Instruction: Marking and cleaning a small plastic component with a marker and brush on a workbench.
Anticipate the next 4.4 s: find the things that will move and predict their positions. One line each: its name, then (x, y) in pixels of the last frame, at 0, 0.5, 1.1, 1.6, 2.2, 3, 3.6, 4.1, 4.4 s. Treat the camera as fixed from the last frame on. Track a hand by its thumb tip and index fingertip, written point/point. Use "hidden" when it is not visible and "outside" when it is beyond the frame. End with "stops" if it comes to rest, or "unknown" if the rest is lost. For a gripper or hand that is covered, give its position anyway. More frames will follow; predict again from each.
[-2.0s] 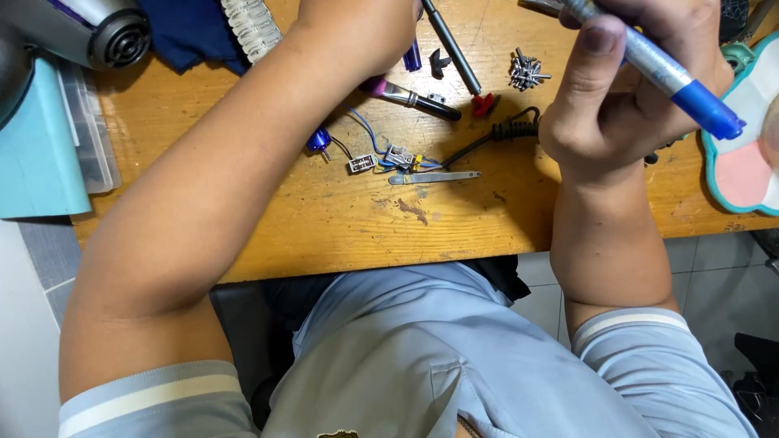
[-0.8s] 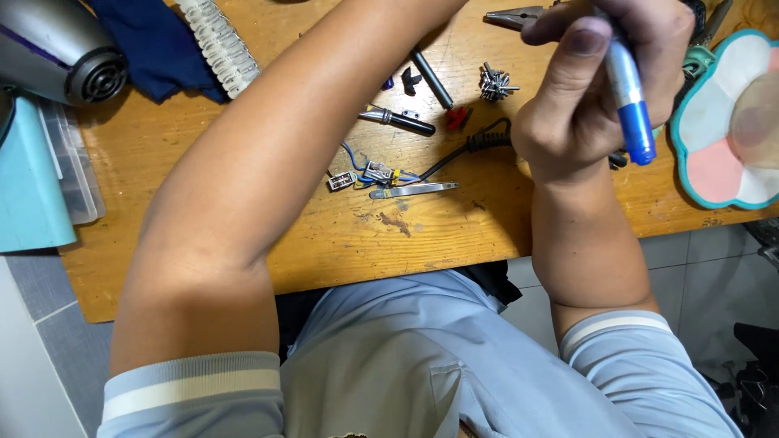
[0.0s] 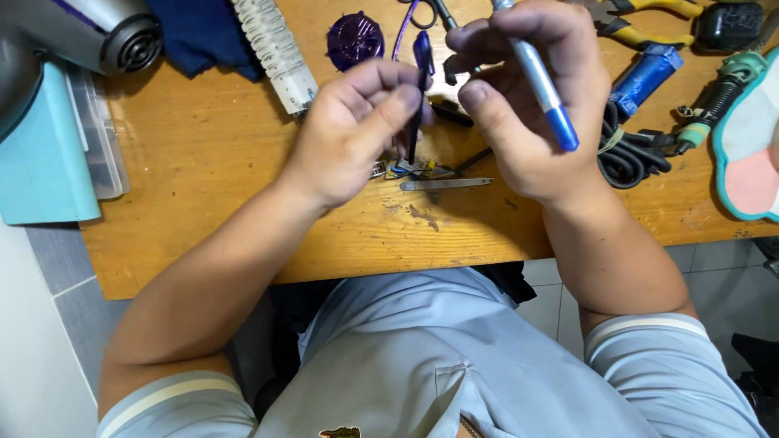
silver and blue marker: (533, 71) (518, 71) (533, 69) (537, 90) (553, 68) (574, 49) (554, 144) (511, 164) (507, 166)
thin curved dark purple plastic strip: (419, 97) (442, 116) (459, 122) (460, 133) (465, 130) (468, 125) (446, 57) (430, 54) (427, 57)
left hand: (415, 94)/(428, 85) (434, 151)/(436, 131) (436, 153)/(458, 126) (438, 166)/(456, 163) (419, 149)/(447, 146) (427, 160)/(432, 155) (399, 124)/(402, 115) stops
right hand: (469, 88)/(504, 26) (460, 88)/(484, 48) (484, 62)/(504, 46) (483, 78)/(508, 69) (503, 58)/(524, 41) (529, 38)/(553, 20) (520, 143)/(517, 113) (476, 165)/(478, 135) (469, 167)/(472, 135)

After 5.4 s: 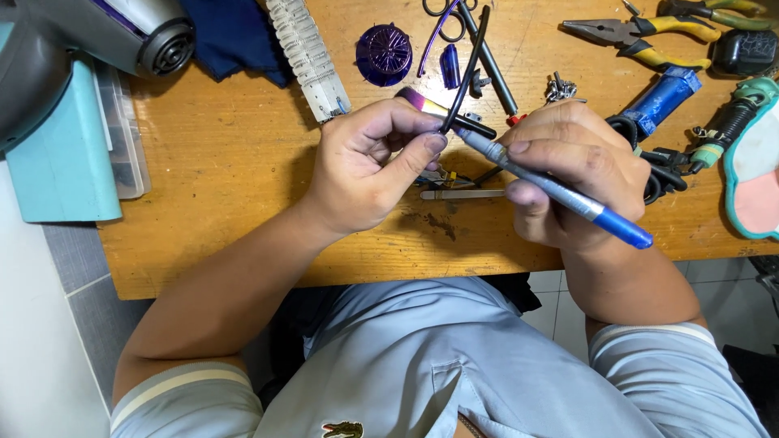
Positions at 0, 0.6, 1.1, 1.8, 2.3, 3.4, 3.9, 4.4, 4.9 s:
silver and blue marker: (550, 186) (552, 185) (554, 185) (557, 187) (562, 185) (568, 189) (566, 187) (584, 182) (587, 183)
thin curved dark purple plastic strip: (469, 75) (473, 73) (469, 73) (476, 77) (480, 79) (488, 82) (491, 80) (494, 83) (496, 85)
right hand: (517, 185)/(514, 155) (514, 185)/(516, 157) (517, 183)/(516, 157) (519, 183)/(519, 155) (523, 183)/(523, 158) (530, 181)/(527, 157) (531, 178)/(527, 156) (549, 173)/(547, 145) (550, 175)/(547, 150)

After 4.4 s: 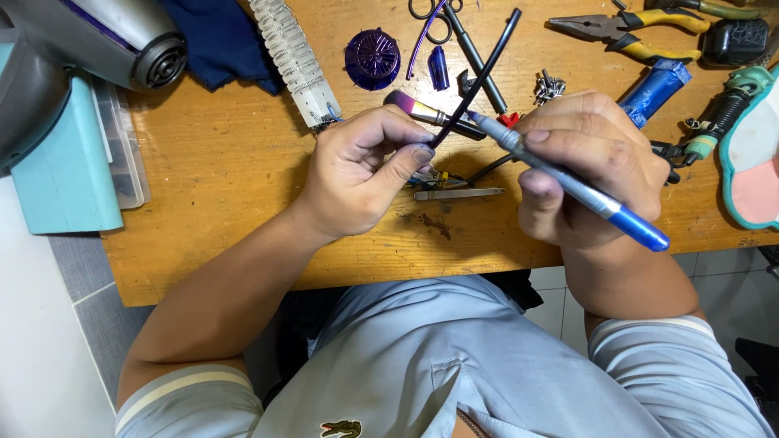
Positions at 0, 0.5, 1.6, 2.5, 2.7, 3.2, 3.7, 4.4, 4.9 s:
silver and blue marker: (565, 179) (569, 180) (565, 190) (537, 160) (526, 175) (531, 181) (538, 182) (537, 193) (543, 191)
thin curved dark purple plastic strip: (477, 84) (479, 86) (487, 95) (431, 102) (445, 111) (448, 113) (451, 117) (452, 124) (453, 128)
left hand: (426, 149)/(427, 147) (427, 151)/(429, 148) (432, 153)/(432, 148) (400, 164)/(399, 156) (407, 168)/(407, 164) (408, 172)/(408, 167) (406, 172)/(408, 168) (407, 177)/(407, 174) (407, 179)/(406, 177)
right hand: (530, 171)/(529, 143) (532, 173)/(530, 148) (534, 179)/(531, 154) (498, 157)/(504, 134) (482, 168)/(488, 148) (485, 175)/(489, 154) (490, 177)/(497, 157) (493, 182)/(499, 163) (498, 182)/(505, 162)

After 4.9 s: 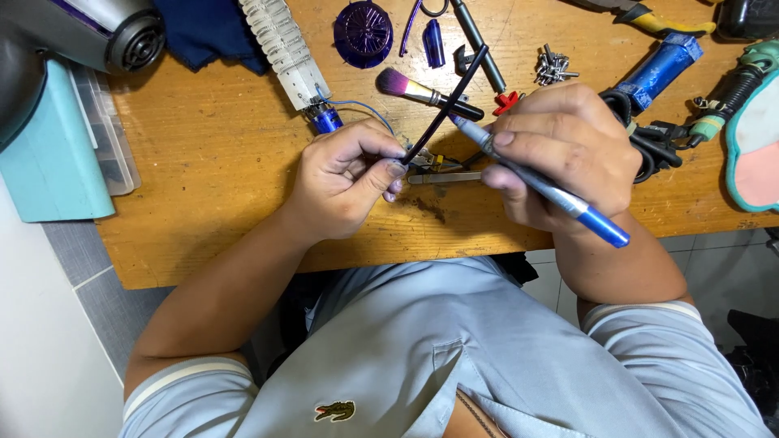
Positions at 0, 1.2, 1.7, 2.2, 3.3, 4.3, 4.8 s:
silver and blue marker: (537, 180) (566, 160) (567, 158) (559, 166) (550, 185) (548, 170) (551, 172)
right hand: (490, 171)/(499, 148) (522, 145)/(530, 121) (519, 146)/(527, 122) (508, 157)/(515, 137) (498, 174)/(505, 151) (496, 156)/(503, 134) (498, 158)/(504, 141)

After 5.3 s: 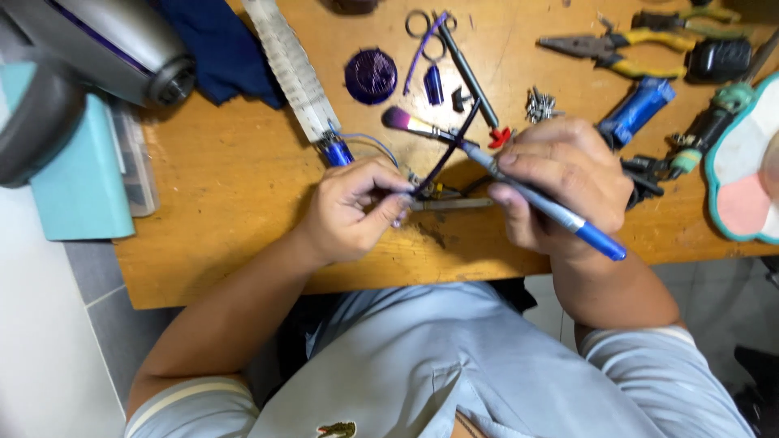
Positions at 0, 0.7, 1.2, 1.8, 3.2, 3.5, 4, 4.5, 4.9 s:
silver and blue marker: (539, 198) (583, 102) (564, 113) (564, 116) (546, 185) (526, 197) (539, 181) (541, 183) (540, 188)
thin curved dark purple plastic strip: (449, 152) (456, 158) (467, 172) (469, 182) (428, 167) stops
left hand: (403, 191)/(406, 191) (407, 200)/(411, 197) (414, 207)/(416, 204) (422, 215)/(424, 210) (416, 172)/(443, 177) stops
right hand: (497, 179)/(502, 161) (546, 111)/(562, 68) (520, 130)/(537, 88) (520, 133)/(537, 97) (519, 185)/(512, 155) (491, 196)/(487, 168) (506, 179)/(498, 152) stops

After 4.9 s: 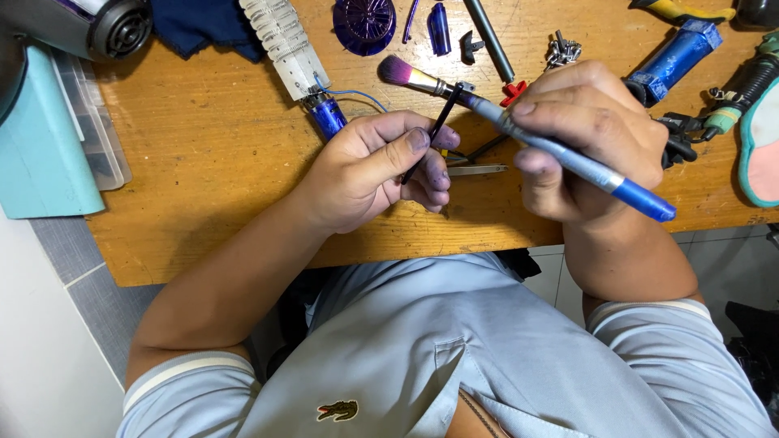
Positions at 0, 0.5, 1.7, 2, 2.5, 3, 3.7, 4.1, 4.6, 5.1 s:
silver and blue marker: (567, 157) (567, 152) (564, 157) (555, 169) (549, 177) (542, 182) (547, 180) (556, 158) (561, 158) (523, 100)
thin curved dark purple plastic strip: (432, 134) (434, 134) (436, 139) (434, 142) (434, 140) (433, 139) (435, 139) (438, 140) (440, 137) (448, 137)
left hand: (422, 142)/(451, 143) (424, 142)/(452, 145) (426, 147)/(453, 147) (427, 147)/(454, 147) (425, 145)/(445, 147) (427, 143)/(448, 145) (429, 144)/(451, 143) (432, 148)/(453, 143) (435, 151)/(453, 145) (445, 158)/(457, 153)
right hand: (527, 151)/(520, 116) (523, 150)/(516, 116) (528, 154)/(520, 117) (517, 166)/(510, 128) (505, 171)/(502, 141) (497, 177)/(491, 144) (499, 178)/(496, 144) (516, 156)/(514, 120) (531, 153)/(525, 113) (462, 138)/(483, 75)

